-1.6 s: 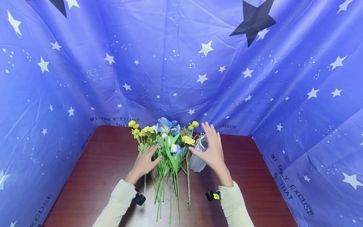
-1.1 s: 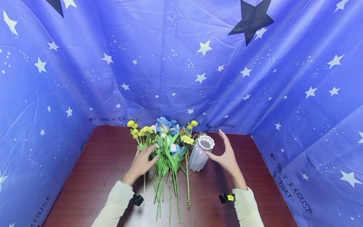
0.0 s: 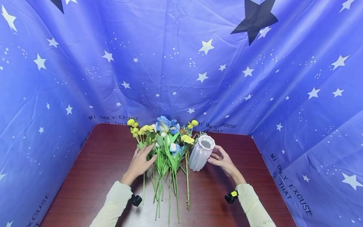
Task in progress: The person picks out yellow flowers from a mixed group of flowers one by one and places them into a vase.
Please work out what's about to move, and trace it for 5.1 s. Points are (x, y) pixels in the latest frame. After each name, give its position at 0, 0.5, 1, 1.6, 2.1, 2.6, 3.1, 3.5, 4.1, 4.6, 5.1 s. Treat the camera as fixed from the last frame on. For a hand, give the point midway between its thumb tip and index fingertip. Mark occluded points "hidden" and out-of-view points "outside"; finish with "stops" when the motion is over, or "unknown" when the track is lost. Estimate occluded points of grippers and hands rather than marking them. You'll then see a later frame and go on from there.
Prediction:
left hand: (160, 150) (159, 150) (160, 150) (160, 151) (165, 150) (173, 152) (181, 163) (185, 172) (181, 173) (177, 167) (178, 166)

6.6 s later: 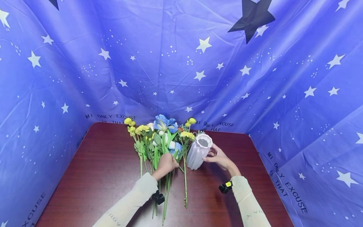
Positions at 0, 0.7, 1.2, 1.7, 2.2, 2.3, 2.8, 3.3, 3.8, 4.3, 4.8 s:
yellow carnation: (184, 145) (182, 146) (182, 146) (182, 141) (184, 133) (184, 130) (186, 115) (198, 105) (207, 100) (213, 105) (218, 112)
left hand: (180, 167) (185, 169) (185, 168) (184, 164) (184, 155) (184, 152) (187, 139) (198, 129) (208, 124) (213, 128) (212, 134)

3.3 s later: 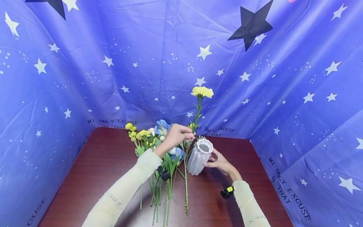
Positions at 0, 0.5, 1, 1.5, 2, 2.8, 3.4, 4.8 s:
yellow carnation: (199, 110) (207, 106) (213, 110) (218, 117) (219, 124) (226, 131) (228, 133) (223, 130)
left hand: (198, 134) (209, 129) (213, 133) (212, 139) (211, 145) (214, 149) (213, 150) (210, 145)

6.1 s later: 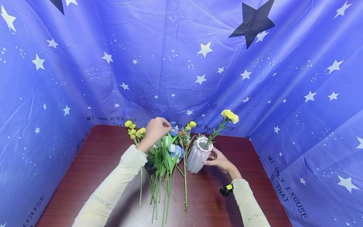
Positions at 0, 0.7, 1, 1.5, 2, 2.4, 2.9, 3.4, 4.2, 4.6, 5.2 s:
yellow carnation: (142, 133) (142, 133) (142, 133) (142, 133) (142, 133) (144, 138) (145, 138) (149, 135) (150, 126) (151, 119) (158, 110)
left hand: (175, 128) (159, 141) (154, 148) (151, 158) (155, 165) (154, 165) (153, 162) (153, 157) (152, 147) (153, 141) (158, 133)

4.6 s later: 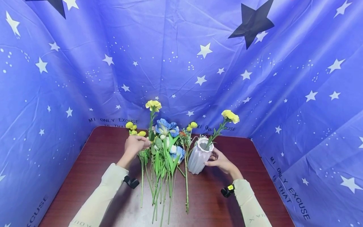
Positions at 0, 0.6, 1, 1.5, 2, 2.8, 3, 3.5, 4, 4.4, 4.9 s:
yellow carnation: (151, 120) (158, 112) (166, 108) (174, 100) (182, 92) (195, 79) (196, 75) (208, 83) (213, 93) (214, 100) (215, 107)
left hand: (154, 142) (159, 134) (164, 131) (171, 125) (181, 119) (195, 109) (198, 107) (204, 111) (207, 118) (208, 124) (209, 132)

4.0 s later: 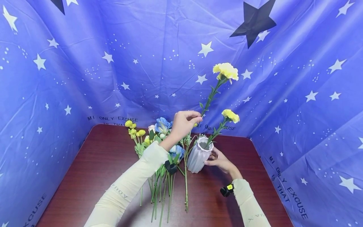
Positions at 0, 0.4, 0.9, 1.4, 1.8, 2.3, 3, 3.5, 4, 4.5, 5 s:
yellow carnation: (214, 92) (215, 99) (215, 107) (218, 112) (216, 114) (216, 116) (215, 118) stops
left hand: (207, 118) (208, 123) (209, 131) (212, 135) (211, 138) (210, 141) (209, 144) (209, 144) (211, 144) (211, 140) (201, 133)

